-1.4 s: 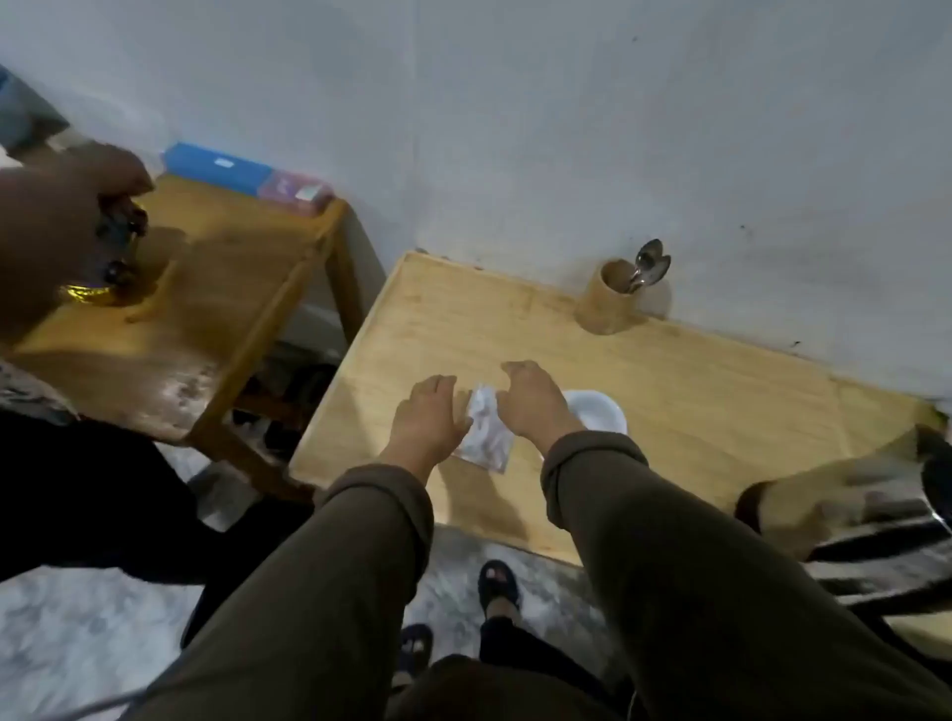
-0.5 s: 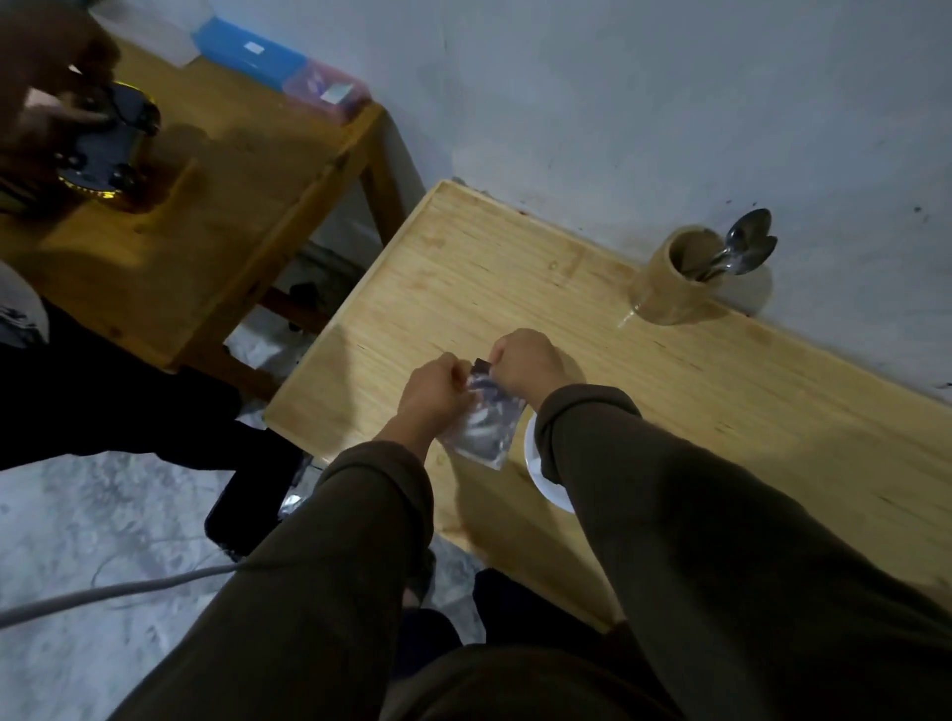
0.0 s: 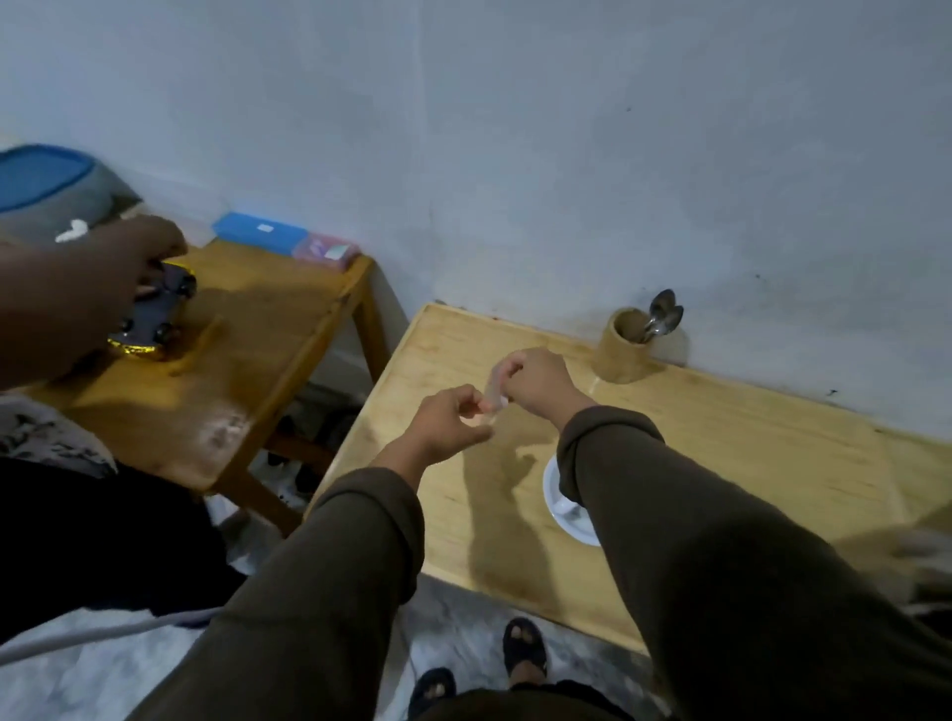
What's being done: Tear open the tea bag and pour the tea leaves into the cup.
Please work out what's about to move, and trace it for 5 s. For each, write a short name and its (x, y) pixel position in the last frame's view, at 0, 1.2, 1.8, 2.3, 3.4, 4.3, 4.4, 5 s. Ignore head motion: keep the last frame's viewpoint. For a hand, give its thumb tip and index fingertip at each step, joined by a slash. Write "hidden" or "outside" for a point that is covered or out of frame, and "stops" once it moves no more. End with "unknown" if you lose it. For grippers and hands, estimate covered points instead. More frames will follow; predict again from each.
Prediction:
silver foil tea sachet: (494, 391) (627, 412) (666, 412) (662, 406) (605, 493) (608, 462) (616, 464) (607, 460)
left hand: (492, 429)/(487, 416) (635, 360)/(639, 362) (673, 343)/(687, 364) (664, 333)/(674, 338) (584, 443)/(583, 454) (570, 427)/(591, 455) (560, 427)/(586, 452) (594, 449)/(586, 446)
right hand: (507, 379)/(500, 388) (653, 364)/(648, 360) (680, 344)/(685, 353) (709, 383)/(708, 380) (660, 493)/(666, 502) (645, 477)/(632, 488) (639, 474)/(643, 493) (626, 466)/(634, 475)

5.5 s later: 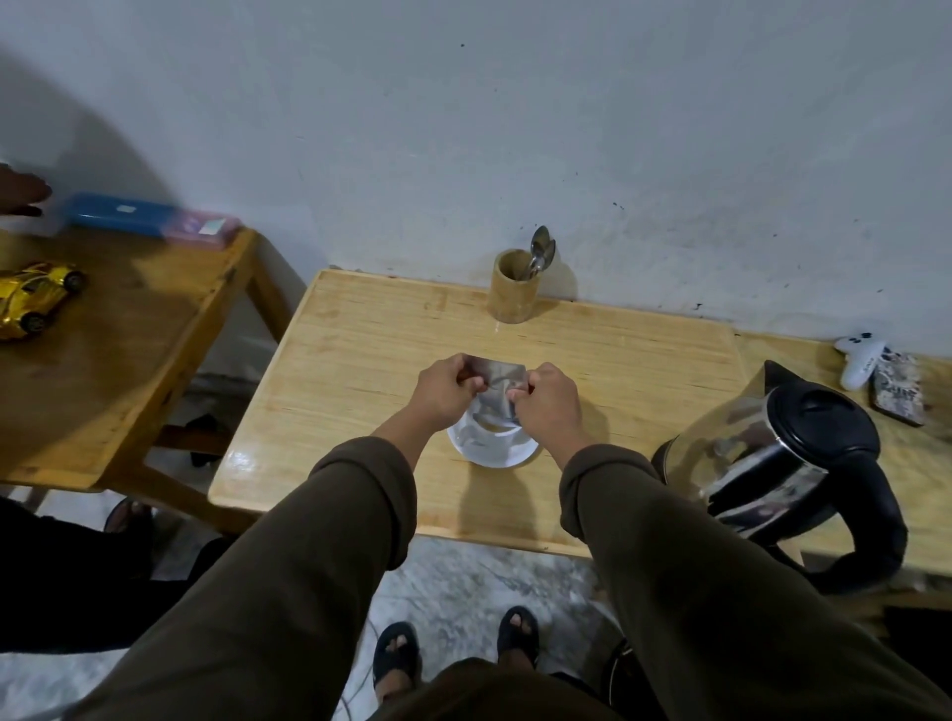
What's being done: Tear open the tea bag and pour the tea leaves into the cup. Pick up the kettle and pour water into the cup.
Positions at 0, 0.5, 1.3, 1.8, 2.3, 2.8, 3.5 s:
silver foil tea sachet: (495, 389) (498, 388) (502, 386) (495, 377) (426, 404) (387, 439) (401, 449)
left hand: (475, 380)/(480, 373) (478, 382)/(482, 376) (480, 379)/(487, 378) (474, 381)/(478, 375) (397, 405)/(419, 391) (364, 460)/(368, 469) (474, 471)/(452, 435)
right hand: (516, 389)/(524, 395) (515, 391)/(524, 396) (518, 393)/(528, 378) (540, 378)/(536, 363) (449, 399)/(451, 398) (404, 445)/(398, 462) (542, 418)/(531, 406)

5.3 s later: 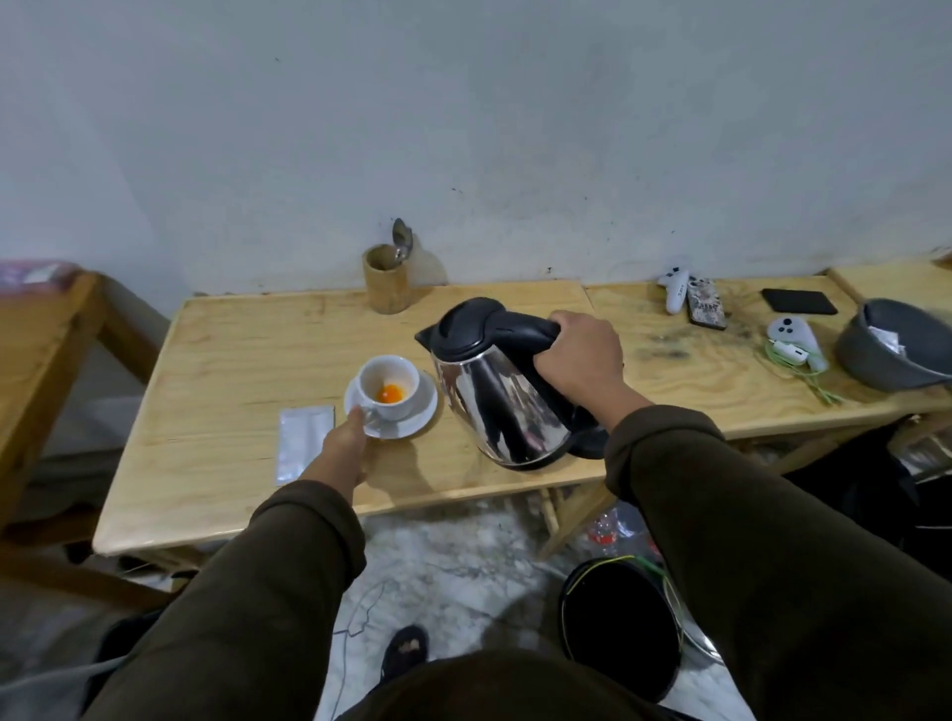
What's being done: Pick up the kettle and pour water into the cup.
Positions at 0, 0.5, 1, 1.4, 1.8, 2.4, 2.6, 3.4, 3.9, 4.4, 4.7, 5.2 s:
steel electric kettle with black handle: (503, 385) (495, 398) (491, 401) (489, 400) (488, 401) (484, 399) (483, 398) (485, 400) (527, 381) (608, 365) (622, 364) (620, 369)
left hand: (362, 398)/(366, 423) (362, 401)/(366, 426) (361, 400)/(368, 429) (362, 400)/(369, 430) (363, 402)/(369, 429) (363, 399)/(371, 428) (363, 399)/(371, 429) (363, 400)/(370, 428) (369, 417)/(377, 426) (404, 434)/(393, 432) (404, 432)/(387, 429) (409, 437)/(379, 429)
right hand: (548, 352)/(544, 344) (518, 348)/(516, 339) (503, 343)/(503, 333) (500, 341)/(501, 329) (498, 341)/(499, 327) (489, 337)/(491, 321) (488, 336)/(490, 321) (494, 338)/(494, 324) (569, 343)/(570, 335) (662, 371)/(667, 361) (677, 379)/(683, 370) (682, 383)/(683, 370)

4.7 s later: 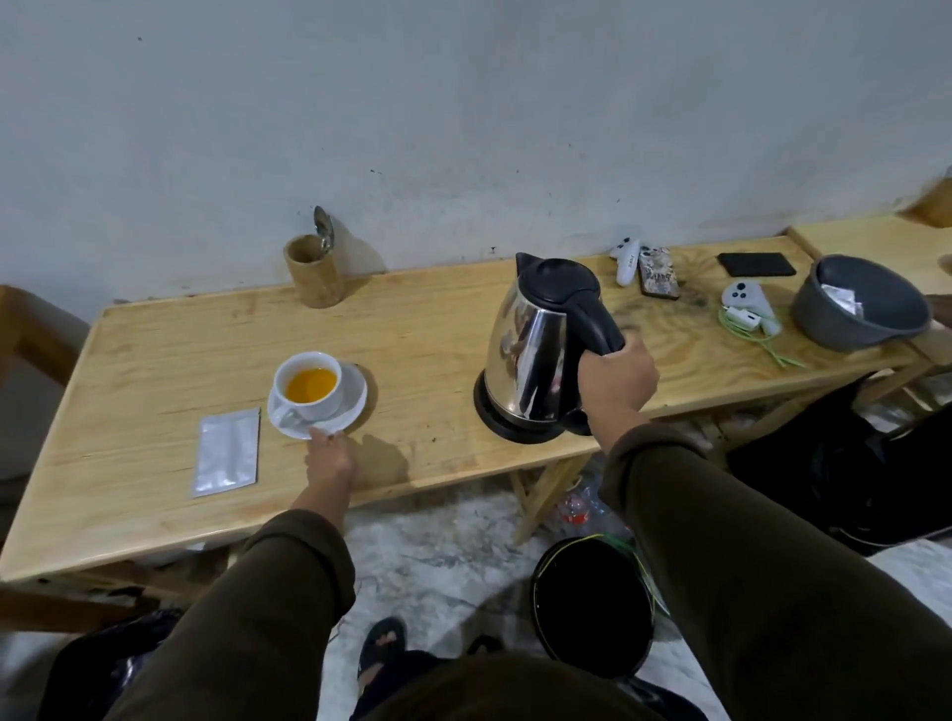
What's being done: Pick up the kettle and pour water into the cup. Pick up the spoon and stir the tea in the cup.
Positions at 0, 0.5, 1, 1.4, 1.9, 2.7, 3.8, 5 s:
metal spoon: (324, 242) (324, 242) (324, 242) (324, 242) (324, 242) (324, 242) (324, 242) (317, 220)
left hand: (332, 431)/(318, 429) (339, 435)/(311, 429) (340, 431)/(306, 425) (334, 431)/(321, 427) (278, 442)/(285, 442) (243, 394)/(283, 411) (288, 367)/(295, 369) (279, 386)/(278, 381)
right hand: (593, 357)/(600, 347) (598, 360)/(601, 347) (586, 371)/(594, 358) (567, 385)/(629, 372) (415, 406)/(436, 398) (263, 406)/(260, 415) (324, 261)/(332, 267) (335, 193)/(332, 194)

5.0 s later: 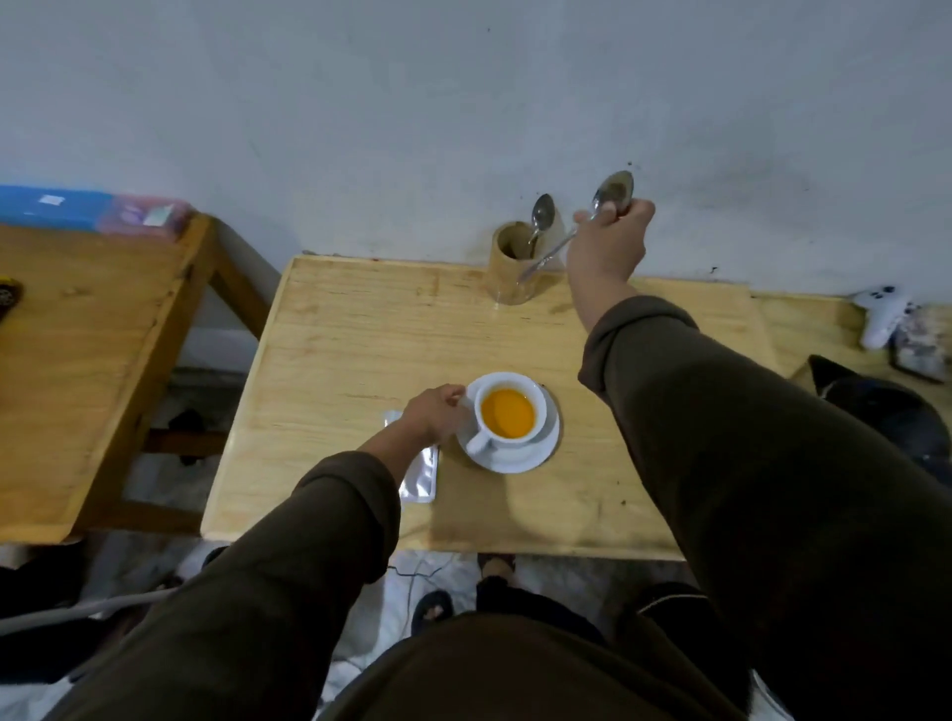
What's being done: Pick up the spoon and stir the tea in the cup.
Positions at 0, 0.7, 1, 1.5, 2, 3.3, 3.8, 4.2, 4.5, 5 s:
metal spoon: (574, 232) (527, 417) (535, 426) (533, 406) (517, 395) (517, 394) (518, 395) (514, 390) (528, 392) (526, 390)
left hand: (477, 410)/(465, 391) (479, 438)/(471, 439) stops
right hand: (616, 209)/(612, 210) (543, 425)/(544, 426) (552, 425)/(549, 431) (548, 403)/(543, 422) (532, 362)/(522, 375) (519, 374)/(507, 390) (515, 378)/(504, 394) (523, 371)/(511, 381) (535, 368)/(524, 381) (531, 371)/(519, 384)

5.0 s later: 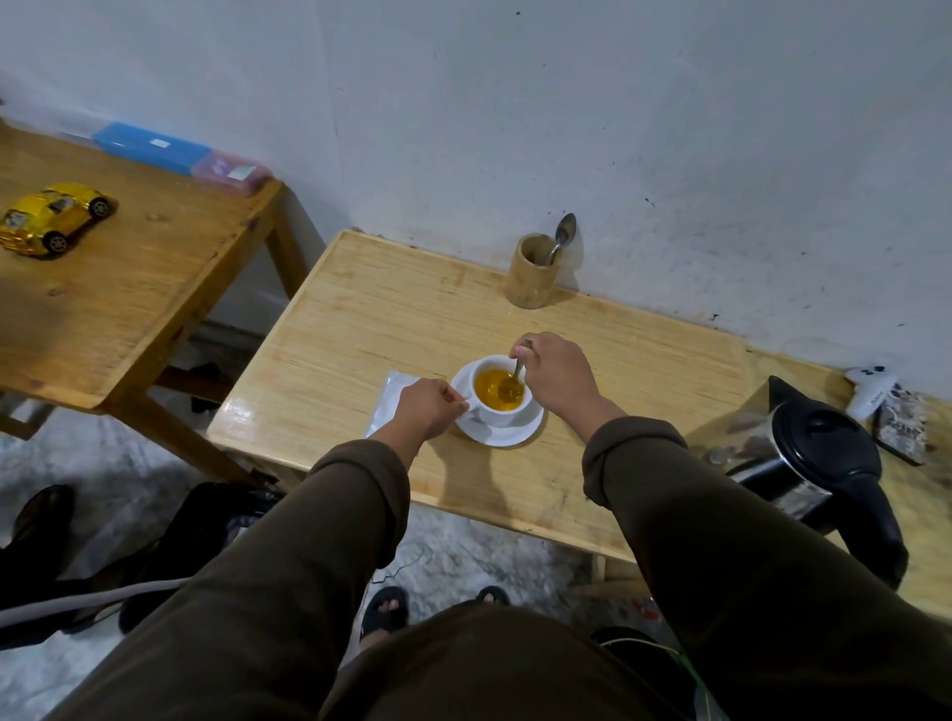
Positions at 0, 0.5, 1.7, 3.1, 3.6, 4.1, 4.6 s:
metal spoon: (518, 367) (517, 370) (507, 365) (566, 466) (575, 446) stops
right hand: (524, 346)/(512, 359) (524, 346)/(513, 357) (518, 348)/(505, 356) (553, 506)/(560, 497) (571, 485)/(566, 478) (556, 480)/(565, 487) (558, 484)/(569, 493)

